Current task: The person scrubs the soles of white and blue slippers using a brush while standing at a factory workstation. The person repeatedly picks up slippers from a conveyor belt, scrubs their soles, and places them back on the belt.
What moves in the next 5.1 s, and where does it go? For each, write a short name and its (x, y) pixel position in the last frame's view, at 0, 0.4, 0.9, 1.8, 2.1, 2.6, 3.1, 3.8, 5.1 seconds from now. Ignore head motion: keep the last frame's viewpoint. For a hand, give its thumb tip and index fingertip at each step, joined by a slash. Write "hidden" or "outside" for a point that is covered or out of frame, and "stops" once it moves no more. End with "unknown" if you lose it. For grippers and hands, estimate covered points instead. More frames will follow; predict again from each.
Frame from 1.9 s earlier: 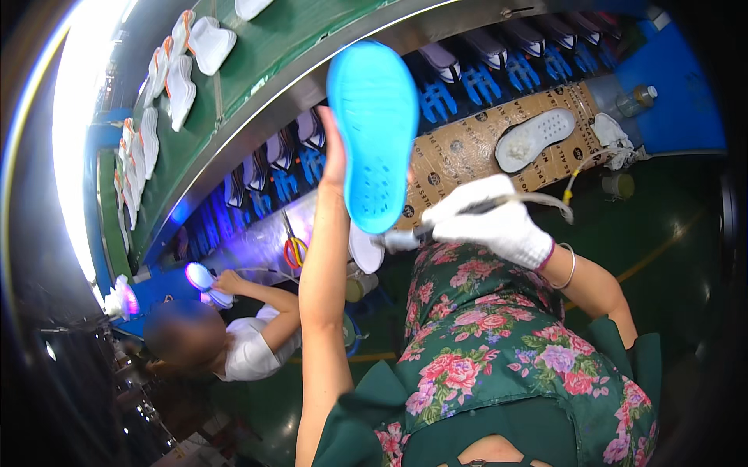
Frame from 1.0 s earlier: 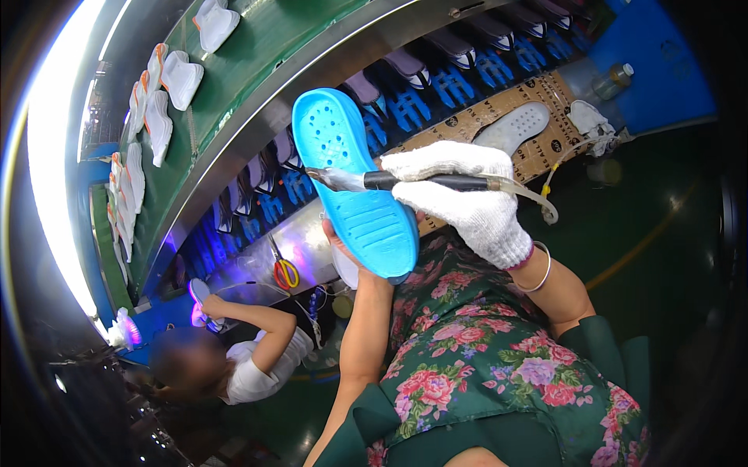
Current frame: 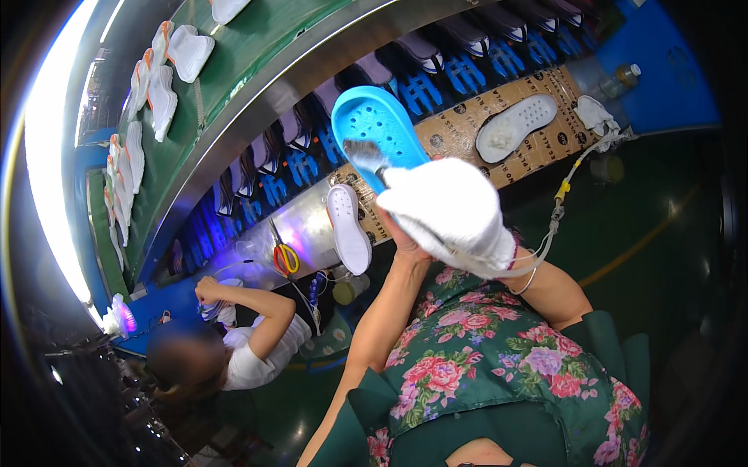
blue slipper sole: (386, 152) (368, 155) (352, 161) (368, 146) (395, 149) (400, 151) (378, 151) (374, 171) outside
brush with attached tube: (387, 175) (381, 203) (399, 194) (402, 263) (402, 235) (397, 251) (408, 249) (423, 251) (470, 194)
left hand: (367, 191)/(407, 152) (345, 191)/(393, 148) (325, 187)/(364, 139) (307, 173)/(394, 135) (328, 151)/(414, 136) (327, 155)/(408, 134) (327, 157)/(399, 136) (326, 194)/(392, 163) outside
right hand: (408, 214)/(389, 194) (407, 229)/(394, 210) (415, 214)/(409, 201) (421, 274)/(414, 268) (420, 264)/(408, 258) (421, 271)/(412, 259) (425, 256)/(422, 242) (445, 260)/(437, 244) (479, 201)/(478, 189)

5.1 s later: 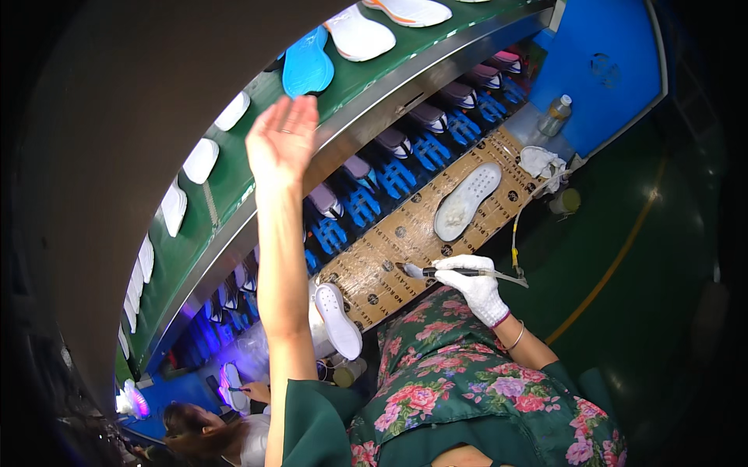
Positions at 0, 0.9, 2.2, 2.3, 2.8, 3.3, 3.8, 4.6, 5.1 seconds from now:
brush with attached tube: (432, 272) (417, 244) (344, 299) (345, 308) (342, 290) (353, 326) (359, 314) (365, 325) (369, 323)
white sole with orange trim: (231, 111) (255, 325) (366, 298) (365, 300) (344, 300) (322, 289) (312, 282) (341, 265) (358, 262)
left hand: (271, 107)/(286, 99) (196, 351)/(186, 338) (334, 306)/(366, 268) (330, 307)/(364, 269) (309, 311)/(337, 270) (293, 304)/(354, 278) (279, 296)/(329, 265) (301, 258)/(362, 247) (325, 231)/(355, 229)
right hand: (441, 276)/(438, 267) (435, 243)/(429, 229) (371, 311)/(355, 308) (371, 315)/(356, 311) (368, 312)/(351, 305) (378, 337)/(360, 336) (380, 336)/(363, 334) (386, 338)/(368, 341) (385, 328)/(376, 325)

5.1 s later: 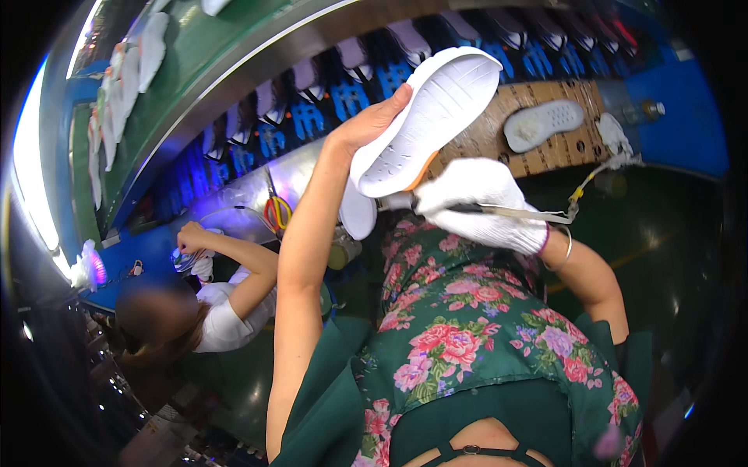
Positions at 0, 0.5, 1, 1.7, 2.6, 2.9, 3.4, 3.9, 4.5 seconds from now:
brush with attached tube: (418, 202) (464, 75) (430, 120) (429, 121) (416, 172) (421, 183) (437, 170) (428, 199) (433, 184)
white sole with orange trim: (427, 123) (270, 24) (379, 122) (411, 133) (389, 113) (381, 104) (397, 93) (440, 98) (443, 102)
left hand: (396, 73)/(423, 90) (222, 52)/outside (335, 161)/(389, 105) (387, 155)/(432, 121) (354, 136)/(433, 103) (342, 128)/(423, 93) (342, 115)/(426, 86) (354, 95)/(452, 92) (362, 89)/(446, 90)
right hand: (436, 216)/(428, 208) (495, 82)/(481, 61) (457, 144)/(457, 121) (448, 162)/(443, 134) (439, 201)/(432, 177) (441, 214)/(430, 195) (448, 202)/(443, 189) (443, 231)/(431, 222) (444, 213)/(441, 200)

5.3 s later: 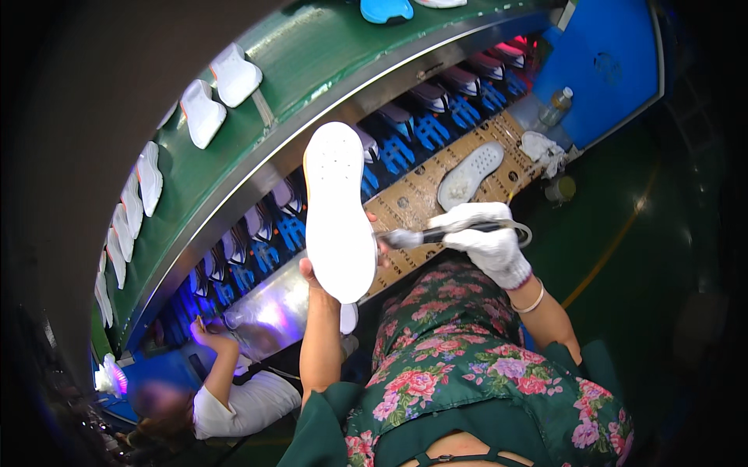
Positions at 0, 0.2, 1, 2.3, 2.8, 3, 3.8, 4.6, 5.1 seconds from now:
brush with attached tube: (432, 236) (448, 222) (421, 238) (371, 249) (358, 229) (356, 258) (358, 257) (355, 301) (369, 292)
white sole with orange trim: (339, 212) (314, 117) (300, 57) stops
white sole with orange trim: (236, 76) (236, 76) hidden (368, 279) (372, 264) (365, 268) (339, 260) (311, 250) (316, 239)
left hand: (292, 260)/(348, 196) (254, 150)/(321, 96) (244, 100)/(232, 91) (325, 274)/(392, 250) (342, 263)/(379, 228) (332, 268)/(365, 233) (300, 273)/(365, 239) (273, 268)/(332, 238) (271, 246)/(339, 217)
right hand: (446, 241)/(441, 228) (461, 227)/(456, 214) (431, 238)/(428, 230) (391, 252)/(381, 238) (385, 261)/(366, 245) (381, 267)/(370, 257) (381, 288)/(365, 282) (377, 318)/(361, 315) (383, 314)/(365, 308)

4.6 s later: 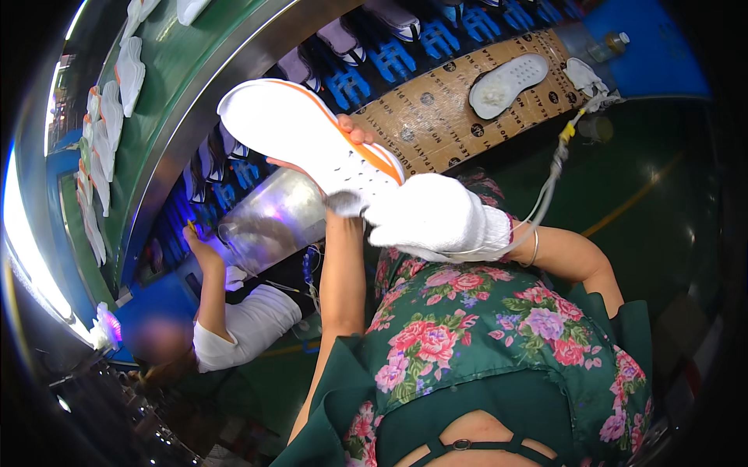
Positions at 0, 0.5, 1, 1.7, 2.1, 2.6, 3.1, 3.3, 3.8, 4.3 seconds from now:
brush with attached tube: (367, 212) (385, 202) (374, 206) (393, 215) (415, 129) (408, 167) (375, 139) (364, 107) (366, 129) (362, 150)
white sole with orange trim: (313, 146) (320, 132) (369, 124) (392, 141) (402, 141) (390, 149) (368, 146) (378, 148) (373, 126) (365, 121)
left hand: (266, 171)/(341, 132) (264, 144)/(351, 108) (306, 108)/(384, 103) (366, 96)/(397, 104) (381, 130)/(414, 121) (331, 163)/(372, 128) (327, 179)/(371, 124) (352, 176)/(389, 128) (362, 155)/(411, 119) (348, 158)/(409, 114)
right hand: (392, 235)/(375, 232) (400, 231)/(379, 222) (398, 233)/(380, 227) (414, 219)/(406, 209) (437, 142)/(430, 127) (431, 179)/(425, 169) (404, 166)/(391, 153) (403, 170)/(385, 127) (393, 176)/(382, 147) (372, 151)/(412, 114)

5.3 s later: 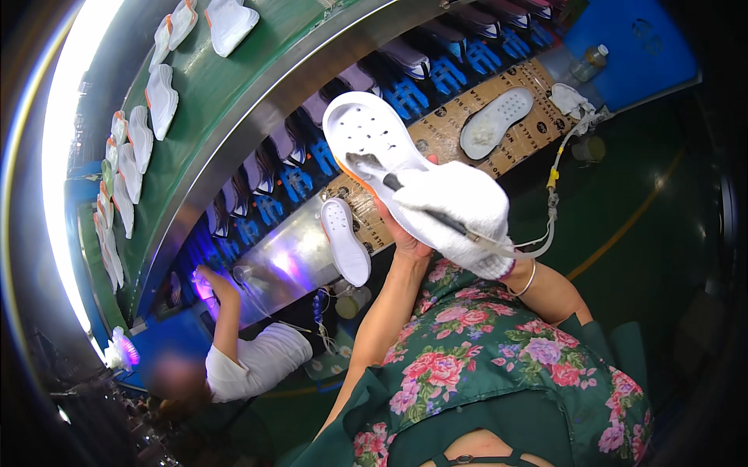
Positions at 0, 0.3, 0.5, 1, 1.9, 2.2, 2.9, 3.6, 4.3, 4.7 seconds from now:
brush with attached tube: (393, 182) (416, 166) (443, 173) (477, 198) (489, 191) (484, 189) (476, 194) (453, 189) (409, 182) (402, 202)
white sole with orange trim: (388, 167) (399, 169) (412, 184) (444, 221) (450, 230) (446, 232) (442, 237) (431, 224) (392, 182) (376, 165)
left hand: (368, 197)/(407, 155) (369, 198)/(404, 168) (382, 210)/(416, 175) (404, 201)/(419, 163) (418, 211)/(424, 175) (414, 223)/(430, 192) (412, 239)/(433, 221) (407, 256)/(443, 207) (362, 202)/(418, 160) (349, 192)/(411, 147)
right hand: (418, 215)/(408, 197) (439, 184)/(436, 165) (458, 185)/(455, 160) (498, 211)/(484, 179) (509, 195)/(489, 171) (502, 194)/(484, 172) (494, 195)/(477, 175) (472, 196)/(456, 174) (438, 233)/(430, 189) (433, 241)/(422, 210)

